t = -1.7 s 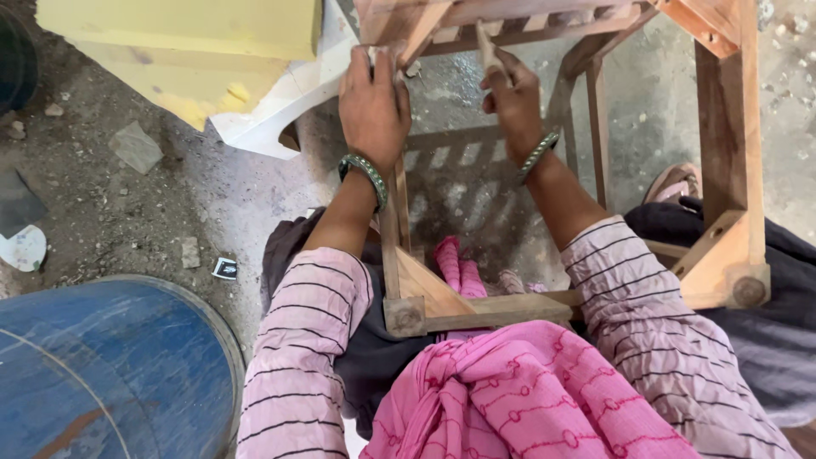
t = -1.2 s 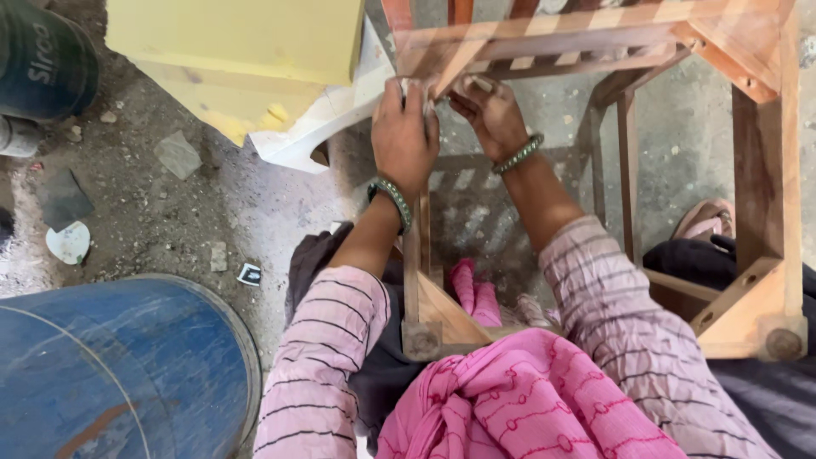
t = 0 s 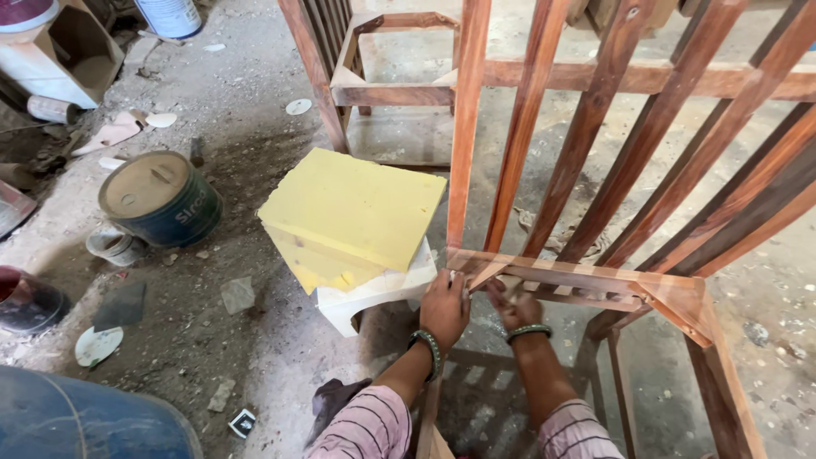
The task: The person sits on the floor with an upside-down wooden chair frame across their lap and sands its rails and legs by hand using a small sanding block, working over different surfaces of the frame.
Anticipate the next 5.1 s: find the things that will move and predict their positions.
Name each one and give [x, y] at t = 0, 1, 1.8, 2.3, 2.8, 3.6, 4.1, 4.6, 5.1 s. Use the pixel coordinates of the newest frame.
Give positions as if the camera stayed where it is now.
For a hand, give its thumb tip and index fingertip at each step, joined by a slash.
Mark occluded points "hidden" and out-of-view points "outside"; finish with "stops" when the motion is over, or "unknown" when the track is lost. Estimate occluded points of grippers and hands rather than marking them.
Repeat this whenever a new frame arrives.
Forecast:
wooden chair frame: [587, 274] [586, 367] [594, 366] [600, 363] [608, 363] [603, 374] [604, 382] [602, 380] [594, 378]
flat beige sandpaper piece: [507, 286] [496, 301] [550, 303] [601, 308] [589, 307] [607, 306] [591, 300] [592, 308] [582, 312]
narrow folded sandpaper block: [455, 275] [450, 288] [442, 294] [440, 293] [439, 295] [434, 295] [429, 294] stops
left hand: [465, 297]/[462, 276] [459, 308]/[455, 285] [451, 309]/[445, 290] [449, 306]/[441, 285] [450, 305]/[447, 285] [443, 300]/[440, 282] [438, 300]/[440, 284] stops
right hand: [518, 275]/[506, 270] [487, 293]/[488, 288] [551, 295]/[550, 293] [602, 299]/[611, 301] [589, 299]/[596, 300] [621, 302]/[623, 301] [605, 304]/[586, 304] [602, 309]/[598, 305] [590, 307]/[581, 308]

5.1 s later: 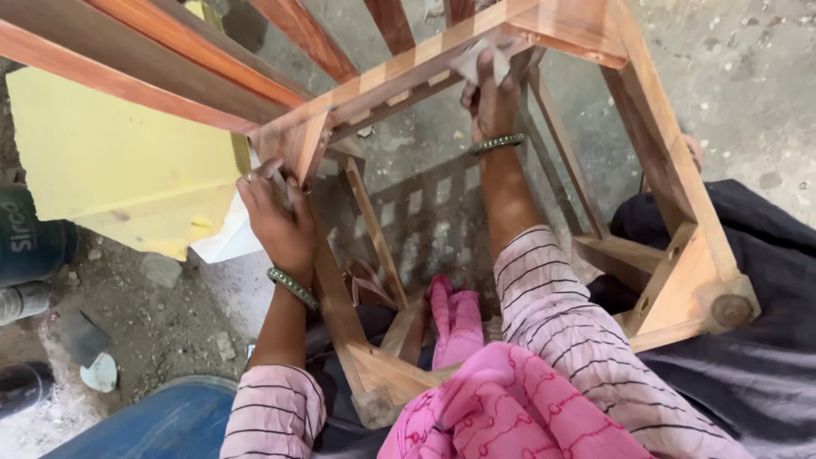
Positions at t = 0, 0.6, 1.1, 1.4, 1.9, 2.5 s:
wooden chair frame: [472, 198] [458, 229] [645, 361] stops
flat beige sandpaper piece: [481, 61] [509, 136] [589, 137] [565, 146] [446, 141] [391, 90]
narrow folded sandpaper block: [274, 186] [277, 153] [538, 221] [541, 223] [490, 225] [521, 241]
left hand: [290, 181]/[274, 165] [299, 160]/[289, 143] [542, 191]/[536, 163] [528, 161]/[534, 152] [430, 150]/[434, 131] [378, 101]/[373, 80]
right hand: [485, 50]/[479, 55] [507, 138]/[538, 120] [609, 130]/[587, 134] [586, 175]/[567, 157] [498, 242]/[484, 200] [539, 272]/[518, 213]

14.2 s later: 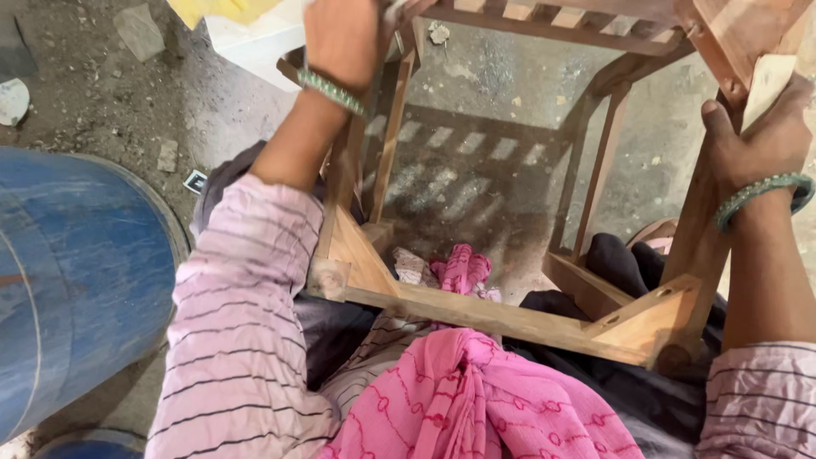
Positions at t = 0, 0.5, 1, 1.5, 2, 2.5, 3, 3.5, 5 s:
wooden chair frame: [535, 159] [541, 148] [547, 143] [544, 145] [541, 143] [535, 115] [560, 37] outside [542, 70]
flat beige sandpaper piece: [393, 10] outside outside outside outside outside outside hidden hidden
narrow folded sandpaper block: [768, 87] [767, 85] [763, 87] [761, 86] [756, 88] [739, 85] [717, 70] [707, 59] [711, 70]
left hand: [393, 8]/[379, 7] [378, 6]/outside outside outside outside outside outside unknown
right hand: [717, 123]/[774, 90] [714, 121]/[775, 94] [712, 112]/[780, 85] [706, 109]/[775, 83] [703, 107]/[772, 83] [692, 101]/[759, 78] [676, 87]/[734, 66] [670, 74]/[731, 48] [669, 89]/[725, 70]

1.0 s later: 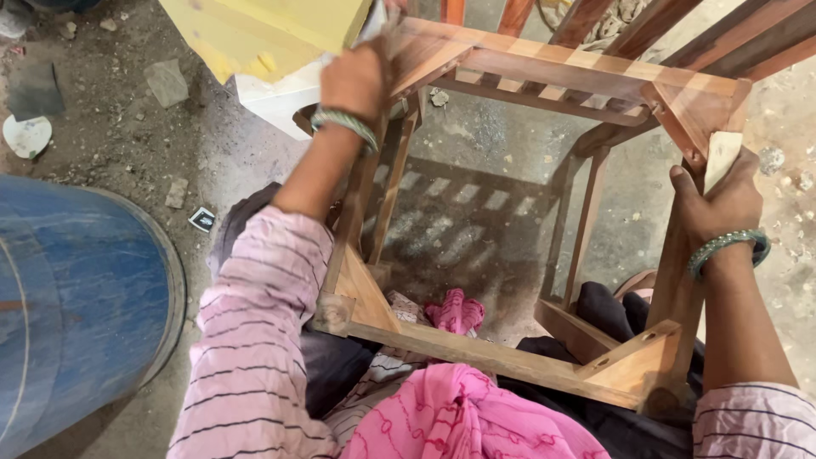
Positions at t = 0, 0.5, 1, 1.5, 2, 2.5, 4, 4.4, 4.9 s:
wooden chair frame: [535, 198] [533, 200] [530, 197] [525, 173] [545, 108] [550, 76] [530, 135] [522, 183] [510, 200]
flat beige sandpaper piece: [386, 18] [371, 14] [407, 27] outside outside outside hidden hidden hidden
narrow folded sandpaper block: [722, 158] [719, 158] [715, 159] [701, 156] [682, 142] [672, 133] [677, 142] [688, 145] [695, 149]
left hand: [374, 56]/[375, 51] [354, 27]/[349, 1] [390, 51]/[401, 34] outside outside outside outside outside [387, 85]/[392, 45]
right hand: [680, 177]/[736, 157] [674, 175]/[731, 156] [672, 173]/[728, 155] [662, 168]/[718, 151] [648, 155]/[696, 139] [641, 143]/[692, 125] [642, 156]/[689, 143] [651, 153]/[700, 142] [662, 171]/[707, 150]

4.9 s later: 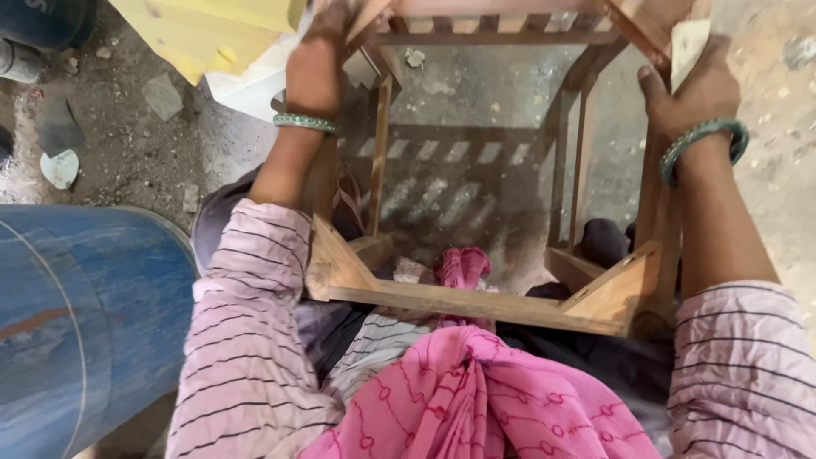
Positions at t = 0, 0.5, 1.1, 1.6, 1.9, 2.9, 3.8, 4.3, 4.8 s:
flat beige sandpaper piece: hidden [364, 19] hidden hidden hidden [341, 4] outside [333, 42] [319, 109]
narrow folded sandpaper block: [689, 48] [694, 49] [692, 53] [695, 45] [689, 50] [674, 47] [682, 48] [702, 43] [706, 39]
left hand: [345, 50]/[340, 6] [336, 60]/[355, 14] [361, 53]/[380, 14] [351, 51]/[370, 13] [345, 39]/outside [327, 52]/[348, 3] [333, 46]/[339, 11] [323, 86]/[334, 37] [314, 162]/[320, 117]
right hand: [654, 82]/[703, 46] [654, 83]/[706, 48] [656, 80]/[712, 48] [669, 76]/[708, 46] [663, 80]/[703, 55] [641, 74]/[690, 48] [648, 69]/[698, 48] [666, 72]/[715, 41] [668, 66]/[704, 25]

